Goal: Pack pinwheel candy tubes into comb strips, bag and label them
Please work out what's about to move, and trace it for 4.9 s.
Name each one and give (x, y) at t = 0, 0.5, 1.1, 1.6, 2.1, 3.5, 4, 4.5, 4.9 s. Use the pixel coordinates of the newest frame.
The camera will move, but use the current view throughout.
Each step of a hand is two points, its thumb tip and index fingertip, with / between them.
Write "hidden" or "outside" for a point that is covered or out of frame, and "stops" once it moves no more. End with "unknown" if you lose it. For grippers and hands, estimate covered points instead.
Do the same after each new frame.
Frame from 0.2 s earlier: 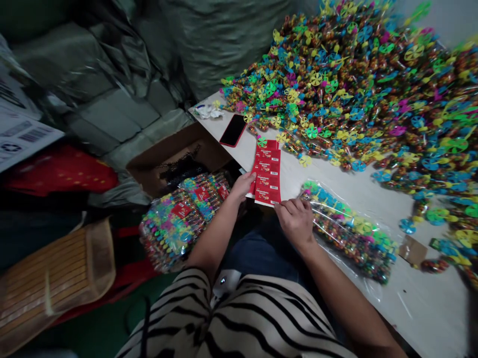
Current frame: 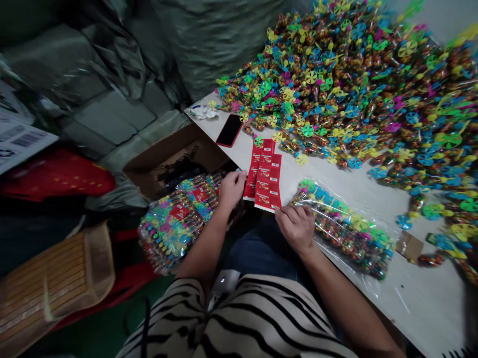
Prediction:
single red label sheet: (268, 182) (275, 196) (295, 205) (302, 204) (306, 202) (308, 206) (307, 206) (308, 216) (307, 212)
left hand: (249, 173)/(249, 178) (274, 189)/(275, 190) (295, 204)/(296, 197) (297, 206)/(297, 205) (301, 211)/(299, 210) (301, 209)/(302, 205) (301, 209)/(302, 204) (302, 211)/(303, 202) (301, 210)/(299, 211)
right hand: (277, 210)/(275, 213) (287, 222)/(288, 217) (300, 216)/(300, 212) (305, 219)/(307, 220) (306, 222)/(307, 223) (309, 223)/(309, 224) (308, 224)/(307, 222) (310, 231)/(301, 231) (307, 225)/(304, 225)

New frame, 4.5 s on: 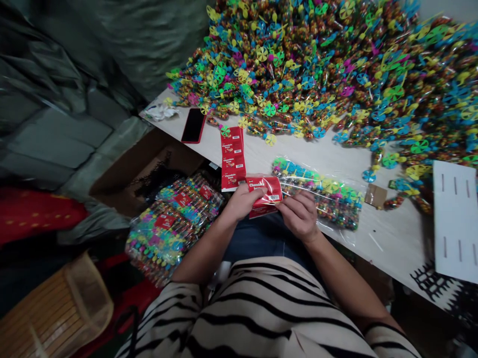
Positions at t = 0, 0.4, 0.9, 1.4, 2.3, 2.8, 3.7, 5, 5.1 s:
single red label sheet: (264, 191) (262, 188) (263, 182) (262, 183) (232, 137) (232, 145) (254, 141) stops
red sticker label: hidden (264, 213) (270, 212) (269, 198) (338, 187) (312, 185) (356, 238) (370, 326) (374, 331)
clear bag of pinwheel candy tubes: (319, 194) (319, 194) (319, 194) (319, 194) (319, 194) (304, 188) (326, 219) (340, 298) (341, 302)
left hand: (269, 190)/(272, 182) (269, 189)/(269, 192) (278, 200)/(276, 193) (275, 197)/(276, 184) (239, 154)/(235, 145) (229, 155)/(215, 139) (305, 211)/(316, 178) (358, 229)/(365, 209) (359, 229)/(363, 209)
right hand: (281, 207)/(273, 209) (277, 202)/(275, 203) (279, 196)/(279, 201) (278, 201)/(272, 202) (345, 184)/(347, 177) (317, 183)/(316, 174) (356, 225)/(358, 228) (373, 318)/(369, 315) (379, 324)/(375, 319)

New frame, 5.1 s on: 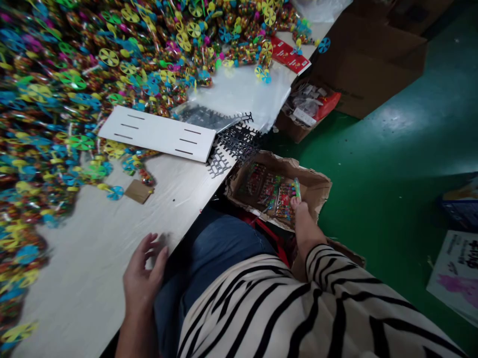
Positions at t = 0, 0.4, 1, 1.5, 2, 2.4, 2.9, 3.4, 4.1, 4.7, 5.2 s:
clear bag of pinwheel candy tubes: (286, 199) (281, 209) stops
white slotted card: (158, 133) (158, 133) (146, 146) (127, 151) stops
black plastic comb strip: hidden hidden hidden hidden (181, 177) (148, 220) (156, 221) (94, 277) (82, 292) (89, 276) (74, 276)
bunch of black comb strips: (232, 144) (232, 144) (232, 144) (232, 144) (232, 144) (232, 144) (232, 144) (209, 152) (160, 184) stops
blue pinwheel candy tube: hidden hidden hidden hidden hidden hidden hidden (76, 222) (60, 229) (46, 341) (56, 329)
left hand: (168, 248)/(154, 233) (160, 246)/(147, 232) (125, 280)/(120, 270) (124, 281)/(122, 271) (125, 279)/(126, 270) (158, 219)/(160, 220) (149, 235)/(152, 237) (92, 283)/(108, 273) (80, 299)/(91, 290) (102, 280)/(104, 281) (77, 286)/(99, 273)
right hand: (287, 189)/(286, 187) (240, 195)/(240, 201) (200, 173)/(193, 150) (225, 184)/(210, 173) (186, 189)/(176, 185) (165, 255)/(155, 243) (156, 179)/(142, 178) (170, 162)/(165, 144) (81, 220)/(87, 223) (90, 316)/(96, 312) (84, 302)/(103, 282)

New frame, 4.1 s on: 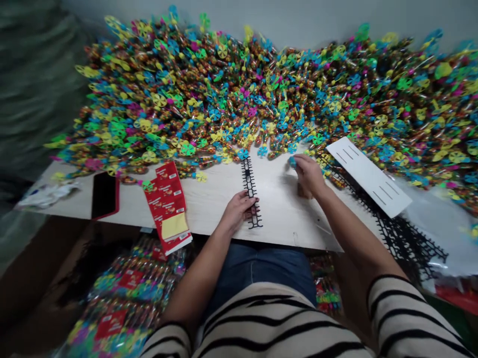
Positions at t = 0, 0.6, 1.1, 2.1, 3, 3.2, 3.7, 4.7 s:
black plastic comb strip: (250, 191) (260, 189) (265, 185) (287, 170) (264, 175) (261, 176) stops
blue pinwheel candy tube: (294, 163) (269, 218) (273, 217) (280, 197) (267, 207) stops
blue pinwheel candy tube: hidden hidden hidden (258, 188) (259, 206) (259, 205) (259, 205) (260, 209)
blue pinwheel candy tube: hidden hidden hidden hidden hidden hidden (340, 118) (291, 181)
left hand: (257, 199)/(250, 194) (269, 203)/(265, 202) (277, 199)/(273, 199) (263, 195)/(263, 194) (259, 211)/(260, 209) (259, 211)/(259, 207) (249, 212)/(255, 202) (245, 190)/(241, 183)
right hand: (293, 165)/(287, 166) (271, 224)/(267, 222) (278, 215)/(277, 210) (279, 190)/(277, 191) (266, 192)/(265, 199) (307, 160)/(302, 157) (328, 128)/(327, 125) (289, 174)/(287, 181)

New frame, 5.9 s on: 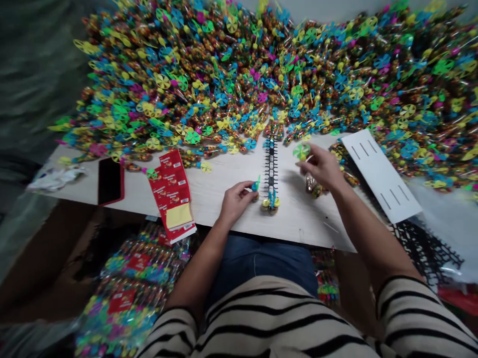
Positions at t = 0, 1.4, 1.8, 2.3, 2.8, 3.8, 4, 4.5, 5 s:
green pinwheel candy tube with blue cap: (255, 189) (266, 190) (267, 192) stops
green pinwheel candy tube with yellow cap: (303, 154) (276, 188) (275, 193) stops
blue pinwheel candy tube: (310, 182) (325, 177) (327, 168) hidden hidden hidden hidden hidden hidden
left hand: (257, 195)/(256, 186) (262, 195)/(266, 188) (261, 199)/(265, 184) (245, 185)/(250, 174) (237, 177)/(239, 170) (246, 153)/(249, 150) (242, 159)/(244, 151) (241, 163)/(242, 149) (241, 161)/(242, 147)
right hand: (295, 164)/(297, 158) (276, 193)/(271, 188) (310, 190)/(308, 184) (311, 146)/(307, 144) (298, 109)/(295, 115) (298, 142)/(290, 144) (298, 135)/(287, 131) (294, 63)/(287, 59) (294, 68)/(293, 72)

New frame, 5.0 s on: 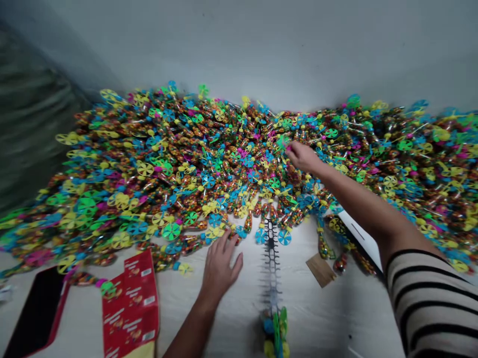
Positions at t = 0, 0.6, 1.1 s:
right hand: (286, 153)/(285, 154) (279, 153)/(272, 145) (295, 136)/(293, 134)

